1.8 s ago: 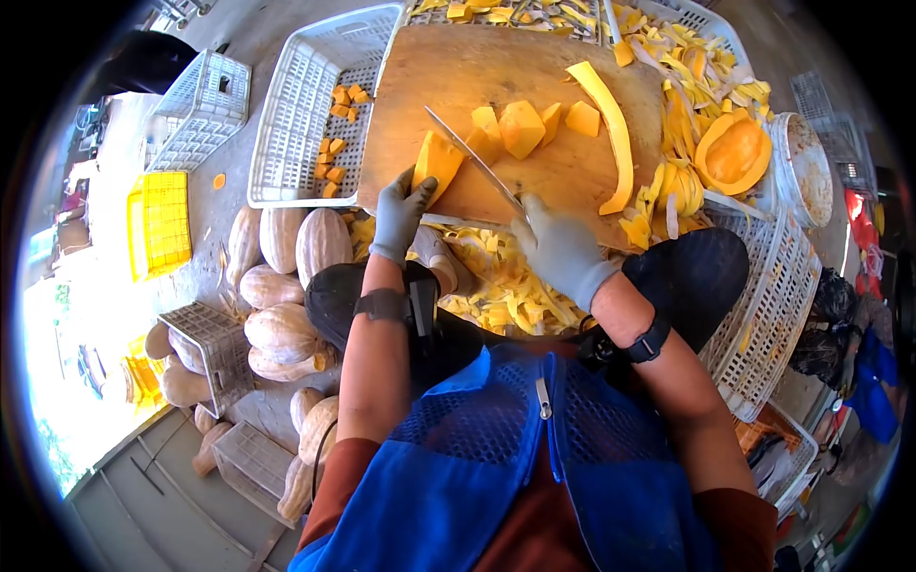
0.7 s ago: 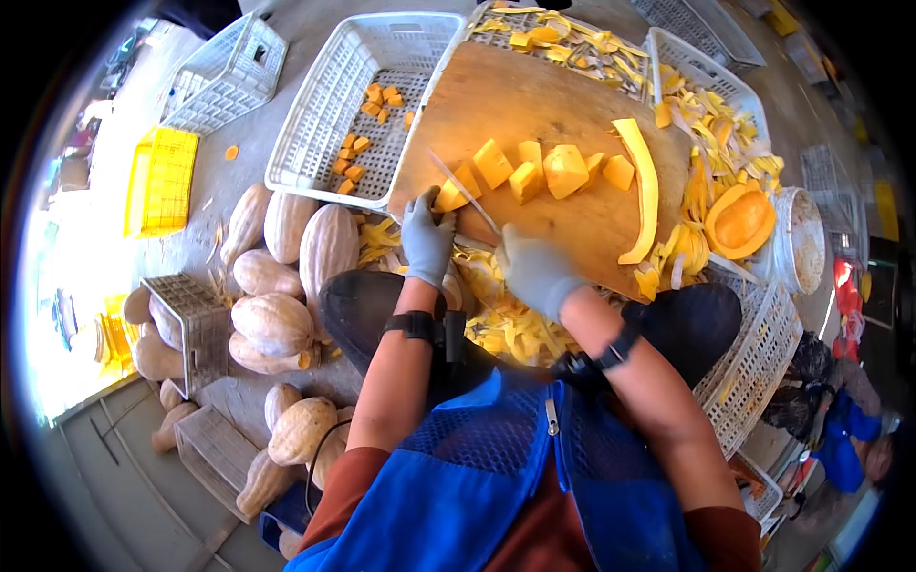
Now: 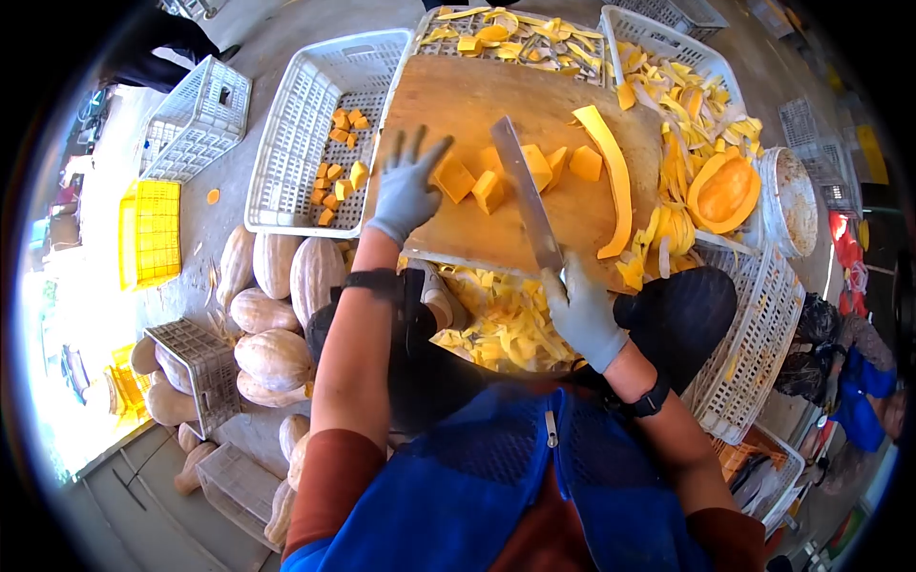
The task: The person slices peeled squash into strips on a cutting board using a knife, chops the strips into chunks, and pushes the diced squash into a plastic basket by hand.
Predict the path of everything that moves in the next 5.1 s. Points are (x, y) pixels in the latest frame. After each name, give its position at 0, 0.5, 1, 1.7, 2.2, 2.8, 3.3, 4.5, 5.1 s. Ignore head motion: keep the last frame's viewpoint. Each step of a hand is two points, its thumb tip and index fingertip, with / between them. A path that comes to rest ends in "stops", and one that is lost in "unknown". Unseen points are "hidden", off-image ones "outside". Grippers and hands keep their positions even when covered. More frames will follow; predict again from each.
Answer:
steel cleaver knife: (531, 207) (501, 230) (483, 217) (466, 207) (479, 205) (454, 219) (521, 180) (531, 218) (527, 225)
rectangular squash chunk: (454, 179) (440, 215) (448, 204) (443, 206) (442, 217) (446, 221) hidden hidden hidden
angular squash chunk: (488, 190) (488, 190) (488, 190) (488, 190) (488, 190) (488, 190) (488, 190) (491, 215) (475, 215)
left hand: (434, 183)/(440, 145) (428, 225)/(425, 183) (444, 221)/(424, 194) (448, 215)/(432, 201) (447, 233)/(420, 203) (459, 240)/(436, 217) (463, 203)/(471, 175) (498, 233)/(478, 206) (496, 226)/(482, 199)
right hand: (547, 274)/(552, 258) (524, 288)/(532, 268) (511, 284)/(522, 268) (494, 252)/(504, 243) (501, 262)/(511, 252) (477, 272)/(488, 265) (537, 255)/(546, 251) (553, 284)/(561, 269) (546, 282)/(557, 279)

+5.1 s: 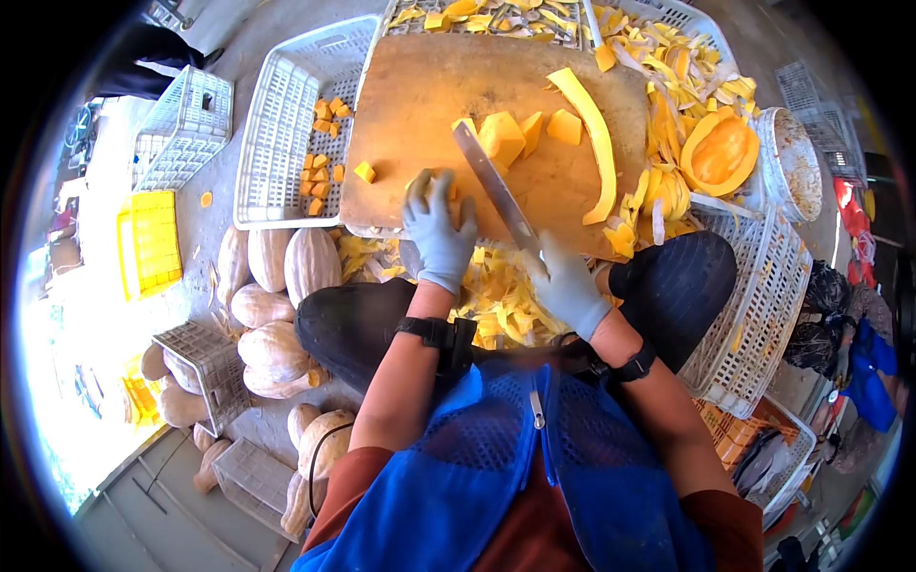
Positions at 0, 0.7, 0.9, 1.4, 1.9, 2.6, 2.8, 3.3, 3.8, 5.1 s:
steel cleaver knife: (501, 196) (564, 170) (561, 173) (507, 192) (483, 207) (485, 173) (491, 176) (468, 196) (513, 171) (575, 178)
large faceted squash chunk: (501, 139) (506, 139) (474, 139) (452, 182) (455, 192) (447, 186) (454, 165) (445, 174) hidden hidden
left hand: (471, 200)/(452, 174) (508, 162)/(501, 119) (485, 152)/(475, 142) (457, 200)/(438, 195) (462, 209)/(439, 182) (471, 195)/(425, 171) (453, 185)/(431, 143) (447, 189)/(427, 168) (480, 195)/(463, 161) (442, 160)/(427, 143)
right hand: (526, 254)/(538, 249) (568, 238)/(576, 241) (567, 239)/(576, 243) (530, 251)/(543, 248) (514, 262)/(526, 253) (509, 234)/(523, 230) (523, 229)/(533, 225) (509, 238)/(515, 224) (540, 231)/(546, 213) (584, 245)/(590, 241)

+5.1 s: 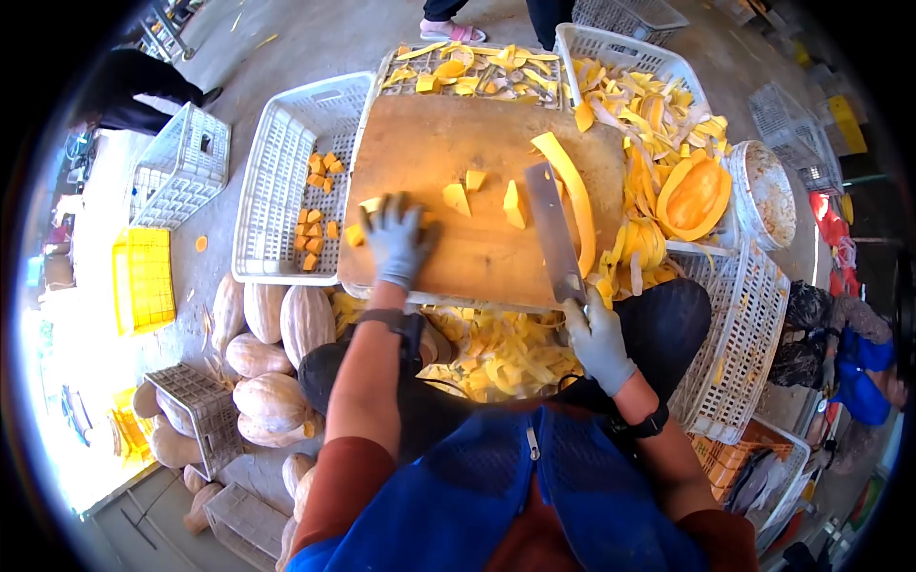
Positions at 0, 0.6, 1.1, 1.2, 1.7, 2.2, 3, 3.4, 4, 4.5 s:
steel cleaver knife: (557, 243) (570, 241) (592, 240) (603, 242) (654, 245) (590, 269) (514, 172) (503, 202) (476, 219) (459, 224)
long curved squash strip: (578, 197) (578, 197) (578, 197) (578, 197) (578, 197) (578, 197) (495, 217) (481, 225) (462, 239) (444, 249)
pointed squash wedge: (514, 204) (514, 204) (467, 189) (381, 167) hidden hidden hidden hidden hidden hidden
left hand: (434, 225)/(420, 209) (404, 169)/(398, 141) (464, 197)/(455, 172) (420, 191)/(398, 173) (580, 279)/(585, 231) (423, 202)/(428, 184) (434, 253)/(433, 225) (433, 253)/(431, 229) (442, 258)/(435, 232) (423, 267)/(413, 247)
right hand: (567, 304)/(572, 300) (582, 299)/(587, 283) (600, 302)/(603, 290) (609, 303)/(609, 291) (659, 301)/(656, 293) (618, 323)/(624, 312) (558, 232)/(563, 222) (533, 251)/(541, 246) (500, 273)/(512, 266) (469, 299)/(484, 291)

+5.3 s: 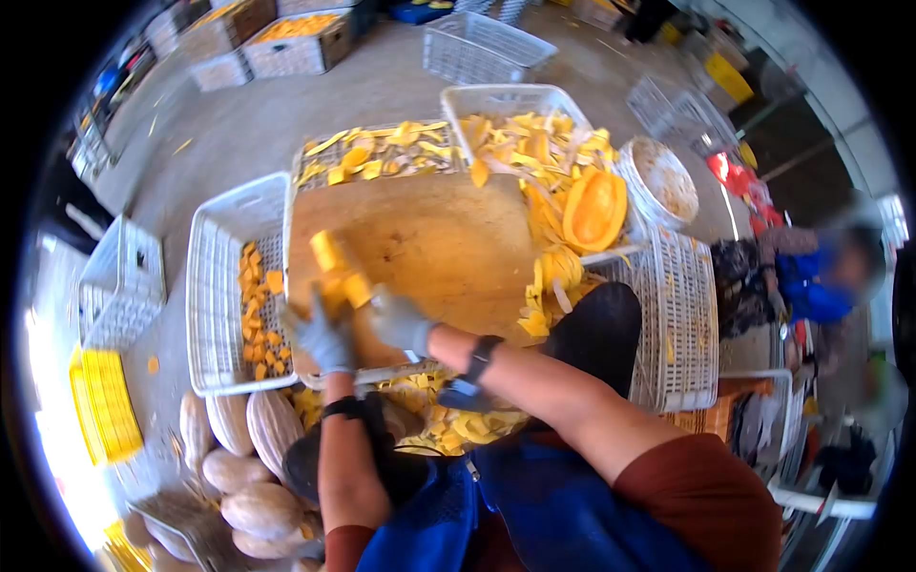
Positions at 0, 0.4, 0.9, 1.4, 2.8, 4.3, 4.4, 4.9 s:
steel cleaver knife: (427, 272) (442, 252) (469, 280) (495, 254) (501, 253) (501, 253) (499, 255) (516, 237)
peeled squash half: (594, 209) (594, 209) (594, 209) (594, 209) (596, 211) (425, 277) stops
left hand: (343, 304)/(310, 284) (303, 325)/(288, 328) (317, 373)/(303, 384) (335, 331)/(311, 315) (275, 261)/(243, 246) (431, 284)/(378, 264) (444, 296)/(394, 268) (415, 246)/(383, 229)
right hand: (366, 310)/(371, 301) (465, 298)/(450, 268) (492, 330)/(473, 300) (498, 311)/(492, 279) (596, 218)/(597, 220) (475, 319)/(471, 299) (494, 322)/(492, 288) (521, 295)/(520, 278)

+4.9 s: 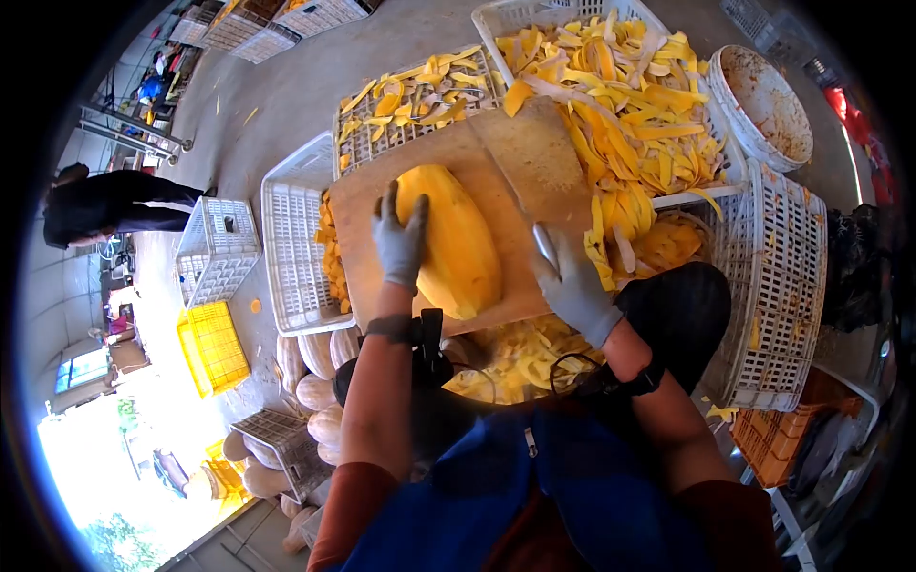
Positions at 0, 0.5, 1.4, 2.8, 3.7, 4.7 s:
steel cleaver knife: (515, 193) (475, 184) (447, 177) (481, 239) (386, 200) (441, 292)
peeled squash half: (447, 240) (449, 227) (434, 229) (432, 248) (414, 252) (401, 265)
left hand: (428, 204)/(397, 188) (434, 205)/(402, 191) (436, 202)/(401, 188) (423, 213)/(400, 202) (415, 216)/(397, 203) (418, 260)/(396, 248)
right hand: (537, 260)/(543, 235) (501, 235)/(504, 230) (466, 197)/(481, 201) (519, 305)/(532, 289) (415, 232)/(435, 233) (483, 336)/(489, 322)

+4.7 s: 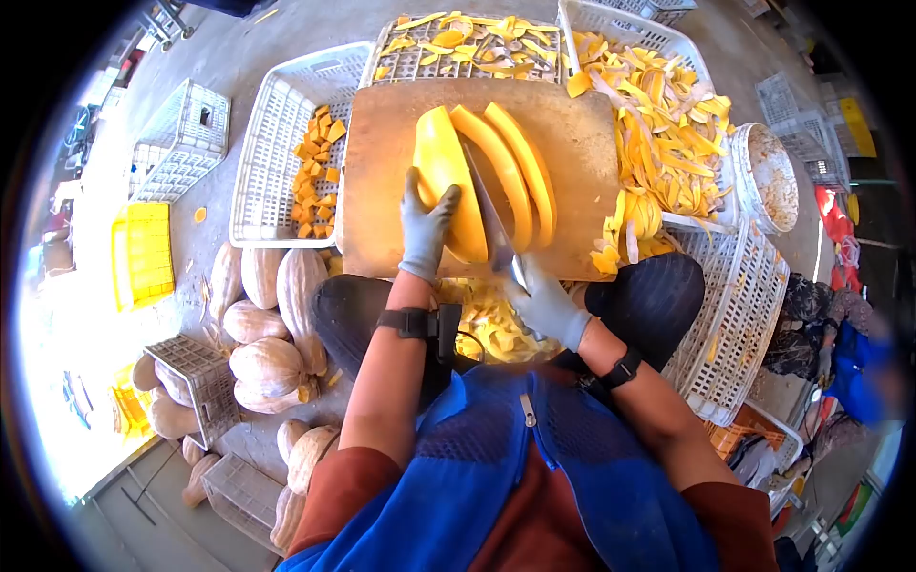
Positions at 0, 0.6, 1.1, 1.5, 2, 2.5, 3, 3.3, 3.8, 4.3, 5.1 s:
steel cleaver knife: (492, 222) (509, 199) (438, 155) (423, 148) (418, 152) (412, 156) (407, 153) (458, 197) (474, 222) (463, 225) (408, 113)
peeled squash half: (449, 183) (438, 201) (433, 196) (436, 195) (437, 196) (434, 190) (432, 195) (436, 193) (439, 200) (436, 202) (401, 174)
long arched squash slice: (505, 169) (498, 153) (493, 146) stops
left hand: (455, 187)/(421, 171) (445, 196)/(392, 180) (423, 186)/(388, 181) (425, 187)/(397, 182) (429, 188)/(392, 183) (427, 184)/(389, 180) (424, 170)/(391, 185) (420, 169)/(390, 186) (428, 170)/(388, 178) (417, 184)/(396, 177) (378, 234)/(367, 186)
right hand: (507, 281)/(513, 269) (528, 247)/(538, 238) (457, 194)/(474, 190) (448, 180)/(466, 183) (424, 174)/(443, 176) (424, 183)/(438, 183) (420, 184)/(436, 183) (479, 225)/(494, 229) (490, 257)/(502, 256) (479, 289)/(492, 282) (438, 183)/(454, 170)

